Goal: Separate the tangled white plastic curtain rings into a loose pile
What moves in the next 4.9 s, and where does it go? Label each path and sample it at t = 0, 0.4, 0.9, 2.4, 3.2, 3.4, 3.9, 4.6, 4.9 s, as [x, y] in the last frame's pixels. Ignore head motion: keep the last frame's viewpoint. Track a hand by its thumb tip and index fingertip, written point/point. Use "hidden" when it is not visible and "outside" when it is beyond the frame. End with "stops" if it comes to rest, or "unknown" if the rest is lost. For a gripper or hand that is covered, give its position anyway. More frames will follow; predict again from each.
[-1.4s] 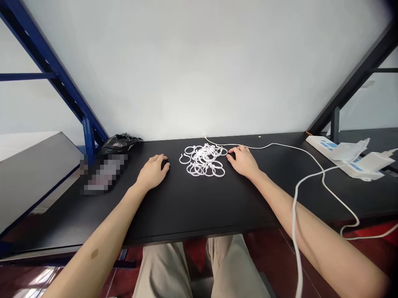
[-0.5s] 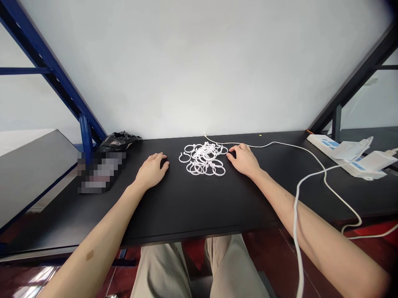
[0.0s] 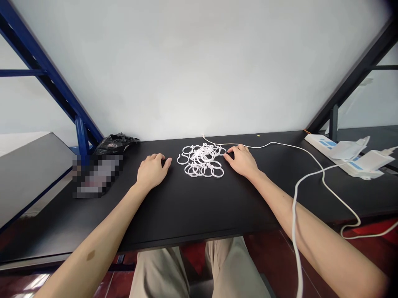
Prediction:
white plastic curtain ring: [182, 160] [179, 157] [191, 155] [192, 157] [156, 157] [148, 157] stops
white plastic curtain ring: hidden hidden hidden hidden hidden hidden [203, 148] [188, 152] [188, 153]
left hand: [170, 159]/[166, 161] [176, 154]/[177, 156] [187, 154]/[191, 155] [194, 159]/[193, 153] [164, 156]/[162, 154] [178, 159]/[179, 159] [186, 159]/[188, 158] [189, 154]/[188, 154] [187, 155]/[188, 156]
right hand: [225, 154]/[228, 153] [203, 148]/[201, 147] [196, 157]/[192, 155] [195, 154]/[192, 156] [201, 155]/[205, 154] [203, 156]/[204, 154] [208, 148]/[203, 147] [195, 160]/[188, 157] [194, 159]/[190, 155]

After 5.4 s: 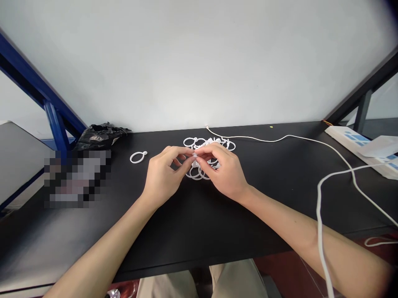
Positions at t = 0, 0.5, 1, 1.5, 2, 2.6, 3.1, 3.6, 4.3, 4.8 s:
white plastic curtain ring: [194, 159] [195, 162] [193, 161] [141, 146] [131, 154] stops
white plastic curtain ring: hidden hidden hidden [192, 171] [192, 171] [184, 161] [191, 163] [194, 169] [181, 158] [160, 162]
left hand: [193, 158]/[194, 154] [194, 162]/[193, 161] [200, 169]/[201, 152] [149, 149]/[148, 140] [176, 150]/[177, 149] [182, 150]/[187, 151] [193, 162]/[191, 157] [191, 161]/[191, 161] [180, 152]/[179, 152] [152, 150]/[151, 148]
right hand: [200, 158]/[195, 156] [201, 160]/[197, 161] [201, 156]/[199, 153] [196, 172]/[203, 168] [196, 166]/[197, 170] [194, 169]/[188, 170] [196, 164]/[191, 159] [195, 163]/[194, 164] [199, 159]/[196, 159] [194, 175]/[194, 176]

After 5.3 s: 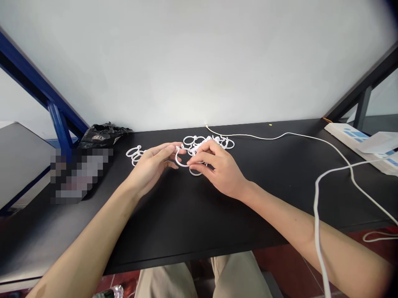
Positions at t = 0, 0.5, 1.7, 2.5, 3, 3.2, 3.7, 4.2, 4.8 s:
white plastic curtain ring: [182, 157] [181, 156] [142, 142] hidden hidden hidden [149, 167] stops
white plastic curtain ring: [196, 169] [196, 169] [197, 168] [186, 157] [187, 156] [188, 159] [149, 155] hidden hidden
white plastic curtain ring: hidden hidden hidden hidden hidden hidden [211, 166] [195, 161] [182, 159]
left hand: [176, 146]/[183, 145] [175, 145]/[179, 145] [134, 138]/[138, 136] [181, 153]/[183, 151] [180, 155]/[180, 153] [183, 158]/[182, 156] [145, 150]/[146, 151] [173, 151]/[176, 150] [179, 152]/[182, 149]
right hand: [192, 164]/[188, 167] [194, 163]/[190, 154] [195, 175]/[195, 172] [196, 161]/[190, 163] [197, 159]/[191, 150] [197, 159]/[192, 152] [208, 157]/[208, 158] [202, 158]/[200, 160] [194, 165]/[190, 167]

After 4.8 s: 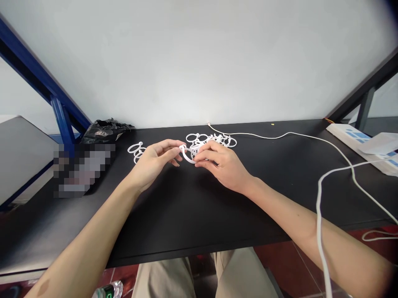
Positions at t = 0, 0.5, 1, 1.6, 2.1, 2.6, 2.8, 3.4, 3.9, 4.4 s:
white plastic curtain ring: [188, 155] [189, 156] [194, 155] [191, 158] [191, 161] [171, 148] [153, 150] [150, 146] stops
white plastic curtain ring: hidden hidden hidden hidden hidden [198, 158] [198, 158] [198, 160] [191, 153] [189, 160]
left hand: [183, 149]/[186, 146] [185, 149]/[186, 147] [191, 158]/[195, 143] [193, 165]/[196, 147] [198, 168]/[199, 152] [181, 155]/[182, 142] [163, 149]/[161, 135] [188, 153]/[189, 154] [193, 156]/[188, 155] [193, 168]/[199, 151]
right hand: [197, 162]/[193, 164] [200, 161]/[193, 163] [197, 166]/[194, 167] [201, 158]/[194, 152] [203, 157]/[197, 157] [205, 151]/[200, 145] [206, 154]/[203, 150] [202, 158]/[200, 159] [197, 162]/[194, 165] [201, 159]/[194, 150]

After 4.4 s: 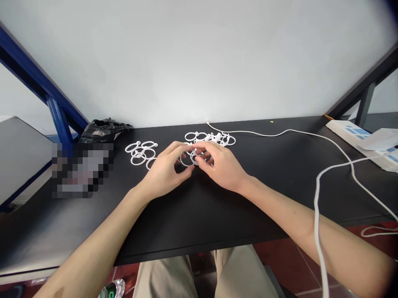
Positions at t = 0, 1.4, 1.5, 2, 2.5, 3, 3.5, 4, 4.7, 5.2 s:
white plastic curtain ring: [187, 158] [187, 158] [187, 158] [175, 148] hidden hidden hidden [158, 149] stops
white plastic curtain ring: hidden hidden hidden [196, 157] [196, 156] [184, 148] [184, 154] [189, 154] [187, 156] [187, 157]
left hand: [191, 166]/[197, 149] [194, 164]/[196, 149] [194, 164]/[195, 149] [181, 153]/[180, 139] [179, 150]/[178, 144] [187, 150]/[194, 147] [189, 160]/[191, 145] [192, 154]/[192, 151] [193, 162]/[192, 147] [196, 164]/[192, 149]
right hand: [199, 157]/[191, 148] [200, 154]/[194, 153] [200, 154]/[194, 153] [204, 148]/[198, 143] [200, 159]/[198, 162] [196, 158]/[192, 160] [196, 157]/[192, 150] [201, 153]/[194, 157] stops

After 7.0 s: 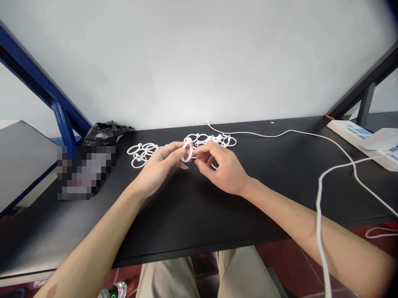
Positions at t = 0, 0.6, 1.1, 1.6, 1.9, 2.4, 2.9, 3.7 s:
white plastic curtain ring: [187, 151] [184, 160] [189, 155] [189, 158] [188, 172] [193, 164] [157, 140] hidden
white plastic curtain ring: hidden [217, 163] [217, 163] [217, 163] [217, 163] [217, 163] [215, 166] [196, 156]
left hand: [186, 148]/[193, 148] [182, 144]/[190, 165] [164, 131]/[176, 141] [195, 162]/[193, 148] [189, 158]/[191, 152] [192, 165]/[193, 162] [164, 148]/[164, 152] [194, 154]/[193, 160]
right hand: [199, 161]/[193, 156] [199, 160]/[189, 155] [202, 153]/[194, 152] [200, 155]/[193, 154] [203, 152]/[198, 149] [219, 151]/[217, 155] [213, 161]/[212, 164] [203, 151]/[199, 153]

